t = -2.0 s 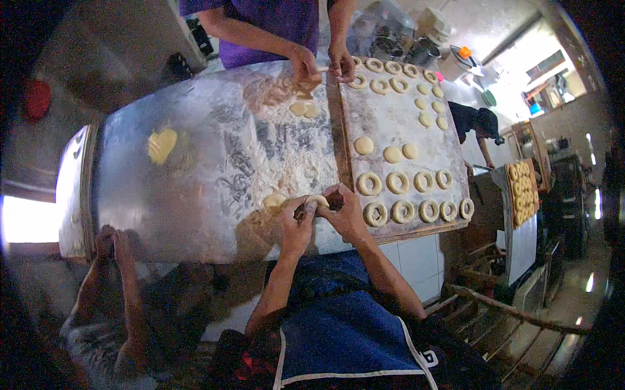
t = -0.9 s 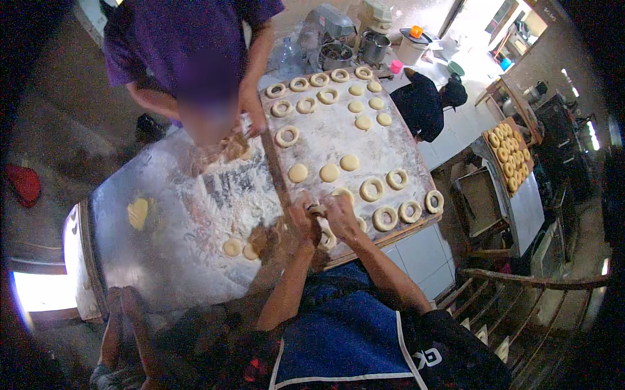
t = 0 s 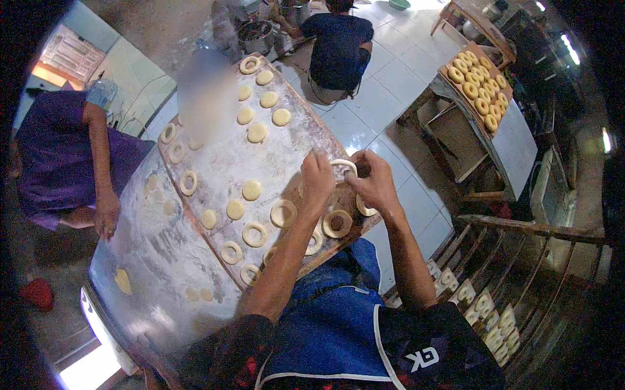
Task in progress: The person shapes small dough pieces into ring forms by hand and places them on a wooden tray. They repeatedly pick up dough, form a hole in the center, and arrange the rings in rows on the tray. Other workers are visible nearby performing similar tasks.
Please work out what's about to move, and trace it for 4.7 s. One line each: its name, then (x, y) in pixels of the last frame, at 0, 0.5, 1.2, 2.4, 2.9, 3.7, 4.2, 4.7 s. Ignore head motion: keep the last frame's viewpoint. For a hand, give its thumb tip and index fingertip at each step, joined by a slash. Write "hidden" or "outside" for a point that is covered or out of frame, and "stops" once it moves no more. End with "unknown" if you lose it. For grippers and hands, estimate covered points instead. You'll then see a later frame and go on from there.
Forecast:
dough piece: (251, 190) (251, 190) (209, 254) (207, 267) (236, 231) (297, 166) (317, 146) (317, 145)
dough piece: (235, 209) (235, 209) (199, 291) (192, 291) (192, 291) hidden hidden (191, 291)
left hand: (323, 158)/(320, 156) (287, 182)/(277, 172) (200, 286)/(193, 283) (199, 271)/(191, 259) (211, 223)/(223, 218) (279, 150)/(282, 148) (308, 141)/(298, 136) (212, 289)/(203, 287)
right hand: (345, 179)/(351, 161) (306, 175)/(304, 161) (215, 255)/(211, 244) (208, 255)/(214, 260) (232, 222)/(247, 230) (304, 161)/(304, 164) (341, 167)/(349, 146) (311, 223)/(305, 211)

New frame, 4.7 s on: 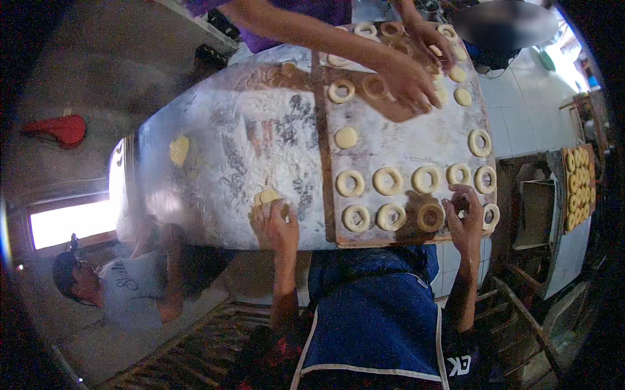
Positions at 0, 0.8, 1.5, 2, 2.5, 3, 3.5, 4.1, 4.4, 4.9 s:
dough piece: (270, 197) (286, 207) (318, 183) (396, 175) (443, 166) (446, 140) stops
dough piece: (273, 200) (273, 200) (273, 200) (273, 200) (273, 200) (273, 200) (273, 200) (281, 199) (276, 206) (301, 194)
left hand: (294, 207)/(285, 200) (285, 211)/(283, 203) (292, 176)/(306, 173) (373, 145)/(386, 148) (434, 141)/(426, 144) (443, 130)/(434, 123) (313, 205)/(307, 201) (278, 203)/(275, 195) (273, 210)/(274, 200) (286, 190)/(292, 182)
right hand: (446, 204)/(451, 191) (288, 213)/(293, 192) (322, 177)/(326, 196) (401, 169)/(397, 180) (459, 155)/(447, 166) (456, 170)/(475, 147) (449, 210)/(453, 191) (289, 208)/(293, 193) (281, 213)/(281, 186) (306, 185)/(311, 200)

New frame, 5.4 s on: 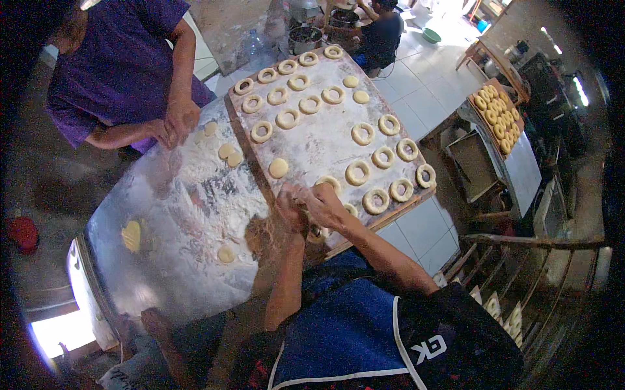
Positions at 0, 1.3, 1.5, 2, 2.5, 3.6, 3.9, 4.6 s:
dough piece: (302, 200) (338, 147) stops
dough piece: (227, 253) (227, 253) (227, 253) (226, 253) (242, 249) (284, 207) (304, 186) (313, 156)
left hand: (289, 192)/(294, 188) (325, 139)/(317, 142) (331, 147)/(319, 142) (230, 257)/(217, 253) (238, 254)/(236, 248) (269, 198)/(273, 195) (289, 174)/(277, 172) (284, 173)/(269, 160)
right hand: (298, 187)/(308, 204) (351, 156)/(356, 134) (364, 179)/(366, 156) (343, 211)/(340, 196) (245, 256)/(241, 241) (278, 195)/(289, 211) (298, 176)/(302, 187) (322, 182)/(321, 154)

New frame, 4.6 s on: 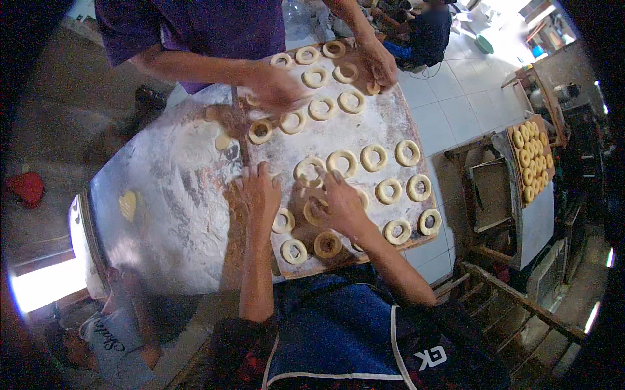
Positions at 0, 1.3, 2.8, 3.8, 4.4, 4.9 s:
dough piece: hidden (224, 252) (276, 201) (272, 188) stops
dough piece: hidden (223, 140) (223, 140) (223, 140) (223, 140) (230, 171)
left hand: (277, 181)/(263, 165) (222, 255)/(223, 244) (262, 196)/(266, 191) (280, 220)/(273, 201) (272, 169)/(261, 154) (240, 133)/(227, 125)
right hand: (314, 204)/(319, 173) (228, 256)/(230, 236) (266, 196)/(274, 203) (328, 225)/(322, 195) (317, 197)/(313, 179) (323, 217)/(320, 190)

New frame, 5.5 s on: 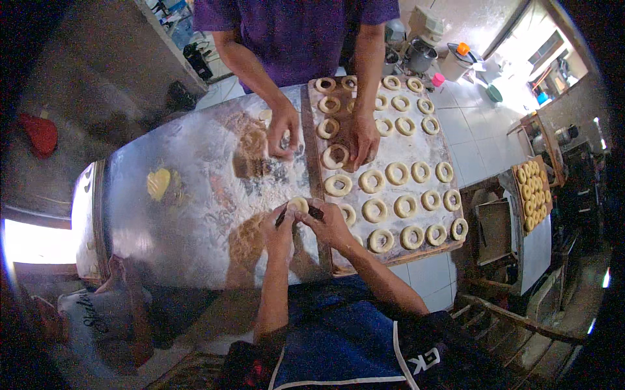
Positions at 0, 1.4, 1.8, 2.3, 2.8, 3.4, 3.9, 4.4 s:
dough piece: (298, 206) (289, 212) (325, 196) (366, 163) (364, 156) stops
dough piece: hidden hidden hidden hidden hidden (294, 184) (271, 226) (284, 224)
left hand: (293, 207)/(290, 204) (275, 202)/(286, 209) (307, 186)/(316, 189) (347, 156)/(339, 148) (269, 139)/(263, 137) (285, 189)/(281, 178) (267, 225)/(270, 219) (263, 216)/(266, 214)
right hand: (301, 215)/(302, 204) (291, 204)/(293, 218) (328, 186)/(324, 195) (361, 168)/(365, 163) (387, 227)/(387, 210) (309, 203)/(310, 192) (272, 231)/(273, 209) (291, 208)/(285, 220)

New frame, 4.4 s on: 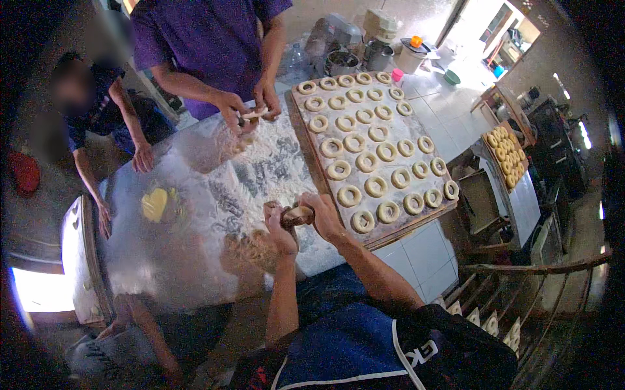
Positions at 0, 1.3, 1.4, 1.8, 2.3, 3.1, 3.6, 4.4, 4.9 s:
dough piece: (298, 214) (406, 144) (403, 130) (402, 138) (393, 144) (411, 146) (405, 144) (384, 135) (384, 135)
left hand: (277, 209)/(279, 207) (384, 135)/(378, 137) (386, 124)/(379, 127) (383, 152)/(378, 145) (389, 140)/(386, 131) (399, 130)/(396, 127) (402, 133)/(399, 140) (389, 127)/(380, 123) (329, 191)/(316, 189)
right hand: (303, 195)/(296, 210) (413, 140)/(409, 141) (412, 137)/(414, 134) (432, 194)/(430, 189) (435, 172)/(431, 167) (428, 132)/(418, 144) (413, 134)/(405, 148) (452, 183)/(452, 176) (445, 179)/(441, 184)

